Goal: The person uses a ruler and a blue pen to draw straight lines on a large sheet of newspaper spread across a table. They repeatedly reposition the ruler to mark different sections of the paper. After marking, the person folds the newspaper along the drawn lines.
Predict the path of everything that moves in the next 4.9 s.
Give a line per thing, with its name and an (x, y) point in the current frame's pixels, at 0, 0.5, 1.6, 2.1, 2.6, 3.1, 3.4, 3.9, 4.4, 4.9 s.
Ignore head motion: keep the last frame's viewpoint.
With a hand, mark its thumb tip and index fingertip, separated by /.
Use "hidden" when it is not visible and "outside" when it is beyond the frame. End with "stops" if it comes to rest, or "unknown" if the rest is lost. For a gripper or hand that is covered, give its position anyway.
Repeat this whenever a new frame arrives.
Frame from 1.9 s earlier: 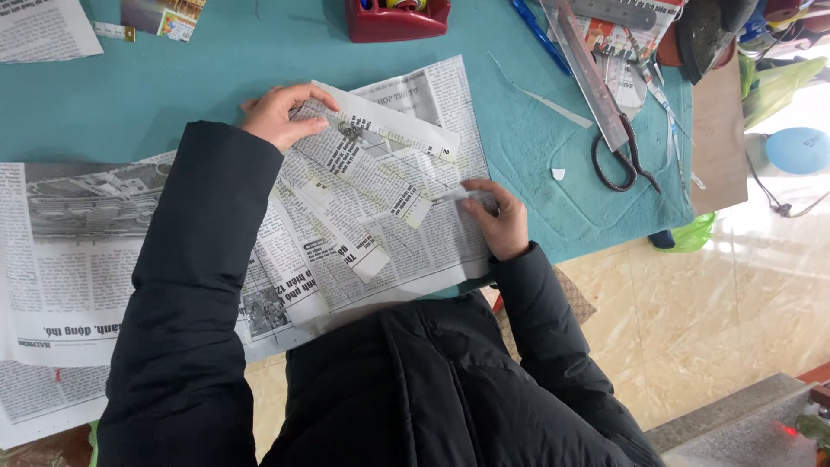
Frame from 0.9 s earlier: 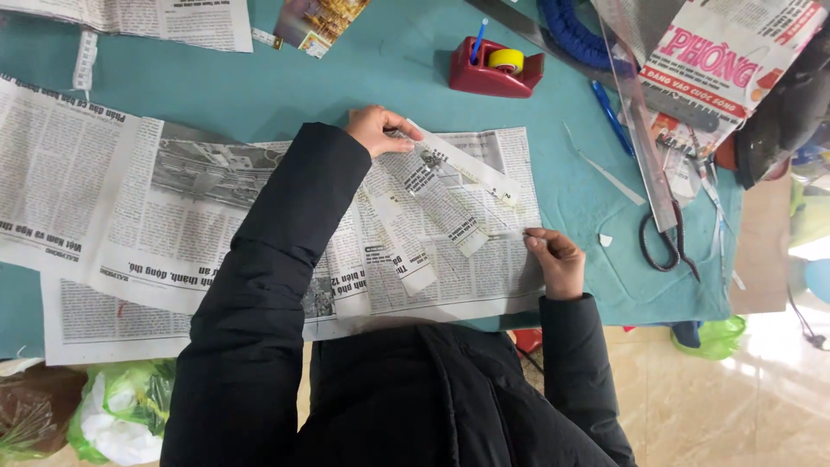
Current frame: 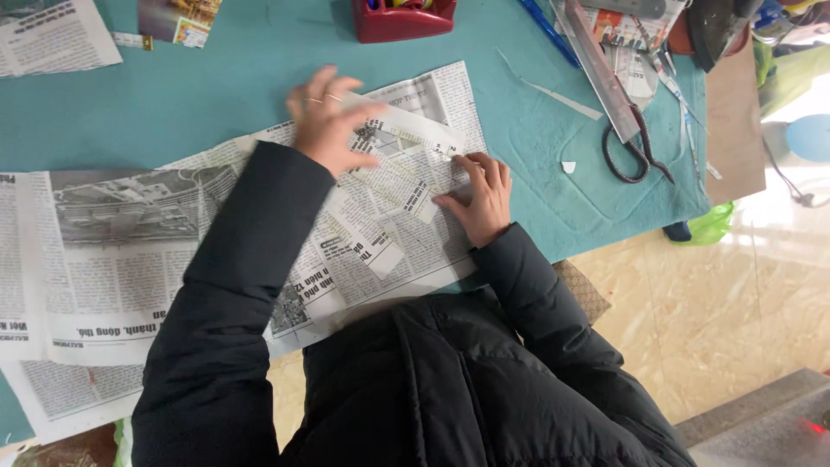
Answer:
left hand: (376, 169)/(382, 114) (423, 198)/(438, 146) (421, 170)/(419, 165) (421, 171)/(419, 167) (419, 172)/(418, 168) (423, 173)/(420, 171) (423, 172)/(420, 168) (384, 155)/(389, 136) (396, 148)/(388, 151) (369, 141)/(363, 128)
right hand: (435, 200)/(456, 158) (437, 203)/(461, 157) (458, 196)/(464, 193) (464, 196)/(469, 194) (443, 186)/(450, 189) (500, 207)/(502, 208) (464, 196)/(469, 181) (441, 175)/(447, 182) (437, 175)/(442, 179) (415, 160)/(424, 167)

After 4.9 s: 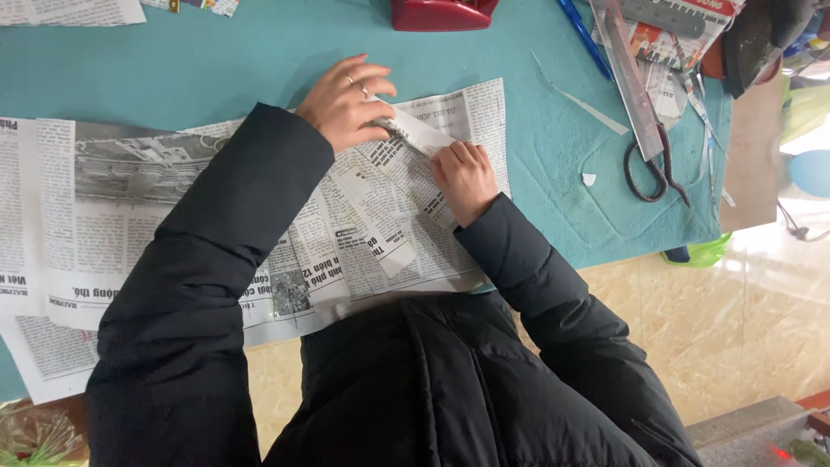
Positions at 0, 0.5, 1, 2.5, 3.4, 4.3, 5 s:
left hand: (391, 133)/(386, 119) (396, 126)/(388, 129) (410, 136)/(400, 139) (382, 106)/(375, 116) (408, 136)/(399, 138) (462, 180)/(454, 180) (453, 181)/(455, 181)
right hand: (435, 157)/(443, 166) (434, 158)/(444, 165) (435, 159)/(443, 165) (435, 157)/(443, 162) (477, 204)/(484, 195) (473, 210)/(484, 204) (498, 233)/(507, 234)

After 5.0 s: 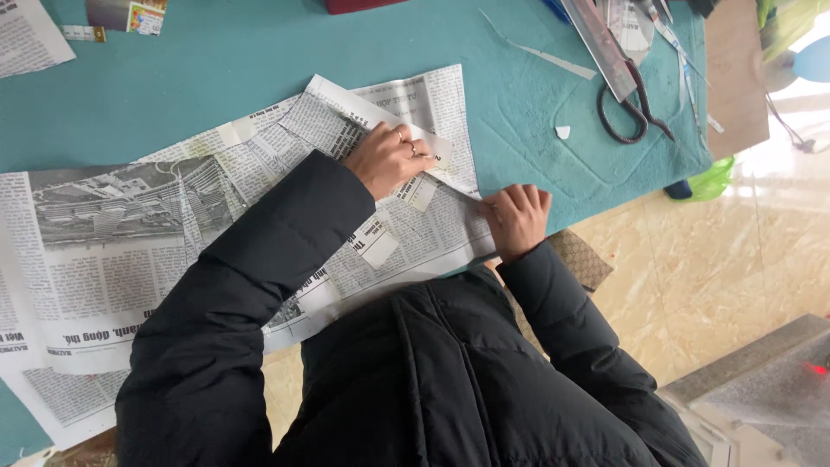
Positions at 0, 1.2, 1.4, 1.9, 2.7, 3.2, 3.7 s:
left hand: (424, 160)/(426, 160) (434, 171)/(423, 170) (433, 169)/(425, 167) (435, 168)/(427, 171) (432, 174)/(426, 172) (430, 175)/(422, 178) (427, 161)/(431, 165)
right hand: (480, 205)/(489, 204) (449, 186)/(452, 185) (448, 186)/(450, 184) (450, 189)/(448, 190) (443, 190)/(450, 185) (448, 192)/(449, 193) (443, 186)/(449, 180)

